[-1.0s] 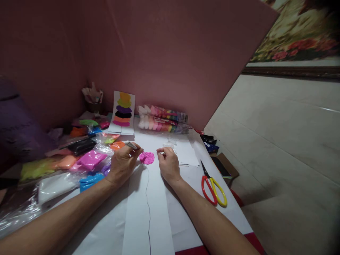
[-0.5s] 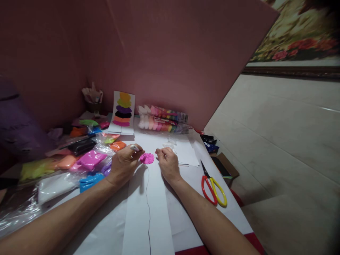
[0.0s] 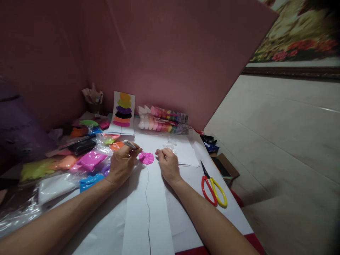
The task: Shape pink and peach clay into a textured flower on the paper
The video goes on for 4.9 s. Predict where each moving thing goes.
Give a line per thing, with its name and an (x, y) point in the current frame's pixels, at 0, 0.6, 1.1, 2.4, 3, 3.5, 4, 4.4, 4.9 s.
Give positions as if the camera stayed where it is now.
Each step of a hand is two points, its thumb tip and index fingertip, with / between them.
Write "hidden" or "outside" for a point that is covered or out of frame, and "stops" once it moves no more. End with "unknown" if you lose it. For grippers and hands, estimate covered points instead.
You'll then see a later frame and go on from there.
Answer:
small metal fork: (133, 147) (132, 146) (134, 147) (135, 150) (136, 150) (135, 151) (144, 162) (152, 155) (165, 158)
left hand: (141, 149)/(140, 151) (140, 149)/(138, 150) (141, 149)/(140, 153) (141, 149)/(141, 153) (142, 150)/(141, 154) (141, 148)/(142, 151) (148, 155)/(148, 158) (147, 155)/(155, 150) (142, 157)/(151, 155)

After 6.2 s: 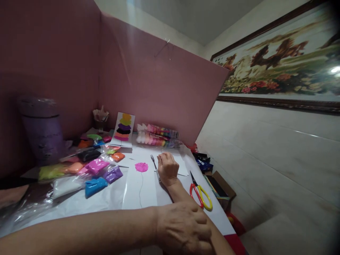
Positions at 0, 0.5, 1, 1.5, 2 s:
purple thermos with lid: (44, 132) (44, 132) (44, 132) (45, 126) (52, 127)
left hand: outside outside outside (75, 133)/(36, 119) (68, 127)/(36, 122)
right hand: (159, 156)/(159, 158) (157, 158)/(157, 160) (157, 159)/(156, 160) (168, 149)/(165, 151) (166, 129)/(163, 136)

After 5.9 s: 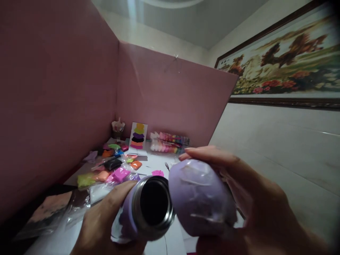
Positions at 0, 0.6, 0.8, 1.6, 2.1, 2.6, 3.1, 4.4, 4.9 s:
purple thermos with lid: (141, 211) (149, 205) (148, 218) (127, 170) (75, 143) (81, 144) (79, 147) stops
left hand: (132, 225)/(132, 192) (137, 235)/(153, 190) outside/(159, 210) (130, 190)/(124, 167) (91, 142)/(68, 143) (98, 143)/(70, 148) (89, 148)/(72, 148) (128, 154)/(129, 152) (130, 156)/(130, 158)
right hand: (192, 238)/(192, 152) (170, 216)/(136, 173) (167, 207)/(119, 193) (136, 175)/(110, 137) (158, 175)/(153, 166) (170, 172)/(165, 169) (174, 176)/(173, 178) (174, 176)/(175, 182) (174, 177)/(175, 182)

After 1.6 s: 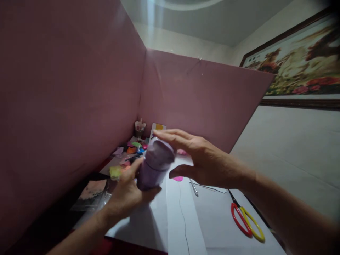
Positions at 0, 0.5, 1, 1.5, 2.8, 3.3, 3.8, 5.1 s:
purple thermos with lid: (155, 166) (111, 138) (115, 139) (112, 141) stops
small bag of peach clay: (152, 155) (152, 155) (152, 155) (152, 155) (152, 155) (153, 154) (178, 160) (190, 178)
left hand: (158, 185)/(152, 163) (123, 138)/(107, 138) (128, 140)/(107, 142) (121, 143)/(108, 142) (150, 152)/(151, 150) (152, 153)/(152, 156) (179, 157)/(175, 157) (189, 181)/(187, 180)
right hand: (171, 171)/(152, 135) (181, 175)/(177, 166) (192, 174)/(187, 170) (195, 179)/(193, 181) (194, 179)/(196, 185) (194, 180)/(196, 185) (200, 177)/(194, 178) (198, 178)/(196, 179)

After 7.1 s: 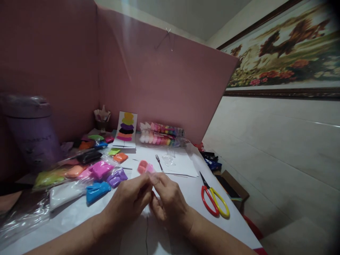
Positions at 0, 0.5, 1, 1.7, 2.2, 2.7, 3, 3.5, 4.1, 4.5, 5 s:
small bag of peach clay: (145, 169) (147, 168) (146, 169) (154, 174) (152, 173) (156, 175) (152, 181) (153, 181) (148, 182) (152, 180) (149, 180)
left hand: (149, 186)/(146, 195) (146, 166)/(146, 165) (146, 168)/(144, 172) (158, 185)/(150, 158) (149, 182)/(151, 164) (149, 181)/(152, 183) (155, 177)/(151, 179) (156, 182)/(153, 181) (153, 178)/(149, 178) (155, 180)/(155, 175) (156, 176)/(150, 181)
right hand: (154, 194)/(143, 176) (157, 188)/(150, 172) (160, 177)/(160, 177) (162, 177)/(163, 183) (156, 184)/(154, 184) (158, 183)/(153, 182) (157, 180)/(152, 183) (155, 181)/(157, 182) (151, 181)/(151, 183) (155, 176)/(157, 179) (152, 179)/(154, 182)

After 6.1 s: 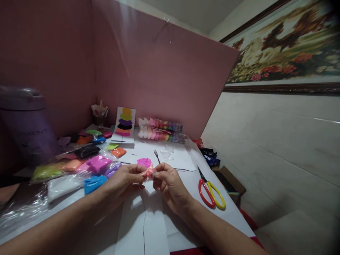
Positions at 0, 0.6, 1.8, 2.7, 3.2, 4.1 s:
right hand: (155, 175)/(158, 171) (153, 172)/(154, 171) (151, 172)/(152, 175) (152, 175)/(149, 174) (152, 181)/(144, 180) (156, 171)/(153, 169)

